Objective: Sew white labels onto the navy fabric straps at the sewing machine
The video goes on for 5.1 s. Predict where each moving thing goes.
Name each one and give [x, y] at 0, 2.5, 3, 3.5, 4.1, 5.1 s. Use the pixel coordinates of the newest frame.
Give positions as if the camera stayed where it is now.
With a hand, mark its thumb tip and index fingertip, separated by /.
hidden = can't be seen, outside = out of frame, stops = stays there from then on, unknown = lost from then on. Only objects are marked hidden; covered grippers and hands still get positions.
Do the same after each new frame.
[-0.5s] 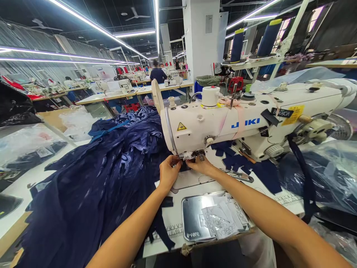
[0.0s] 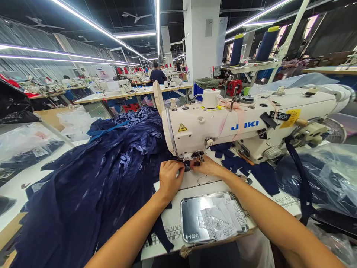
right hand: [193, 168]/[191, 170] [190, 164]/[186, 162] [190, 164]/[186, 163] unknown

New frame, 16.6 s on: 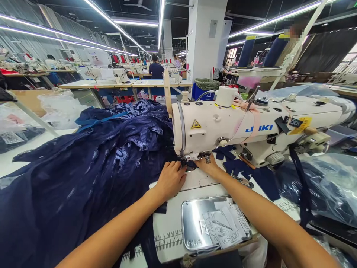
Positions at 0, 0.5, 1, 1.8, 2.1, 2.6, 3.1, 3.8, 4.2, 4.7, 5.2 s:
left hand: [184, 175]/[186, 168] [181, 175]/[177, 176] [178, 172]/[181, 166] [172, 166]/[176, 161] [175, 172]/[174, 172] [175, 174]/[176, 177] [176, 175]/[181, 175] [180, 175]/[186, 168] [180, 177]/[185, 169] [176, 179]/[181, 173] [179, 176]/[182, 175]

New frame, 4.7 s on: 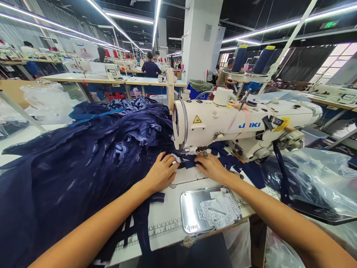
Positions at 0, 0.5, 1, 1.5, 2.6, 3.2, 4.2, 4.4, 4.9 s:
navy fabric strap: [187, 162] [183, 161] [183, 161] [179, 161] [184, 161] stops
left hand: [175, 172]/[179, 167] [178, 169]/[180, 169] [181, 166]/[182, 168] [174, 178]/[174, 171] [181, 167]/[181, 167] [182, 169]/[181, 170] [178, 175]/[181, 174] [185, 173]/[187, 172] [181, 166]/[181, 166]
right hand: [199, 164]/[195, 162] [187, 169]/[186, 166] [187, 166]/[187, 165] [189, 163]/[187, 163] [189, 162]/[187, 162] [189, 162]/[187, 163] [190, 167]/[187, 169] [189, 168]/[187, 170] [185, 169]/[184, 167]

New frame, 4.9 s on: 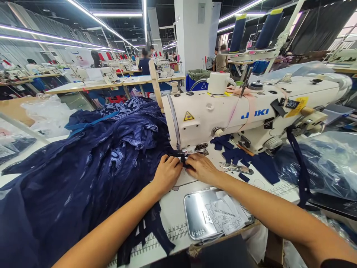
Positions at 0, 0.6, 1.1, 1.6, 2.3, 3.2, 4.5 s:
left hand: [182, 167]/[182, 167] [183, 170]/[186, 169] [185, 171]/[185, 172] [172, 163]/[176, 162] [174, 176]/[184, 170] [173, 172]/[184, 168] [172, 161]/[176, 157]
right hand: [187, 169]/[186, 166] [191, 166]/[190, 168] [193, 169]/[187, 170] [191, 171]/[188, 172] [192, 170]/[186, 168] [191, 167]/[185, 166] [199, 169]/[195, 164]

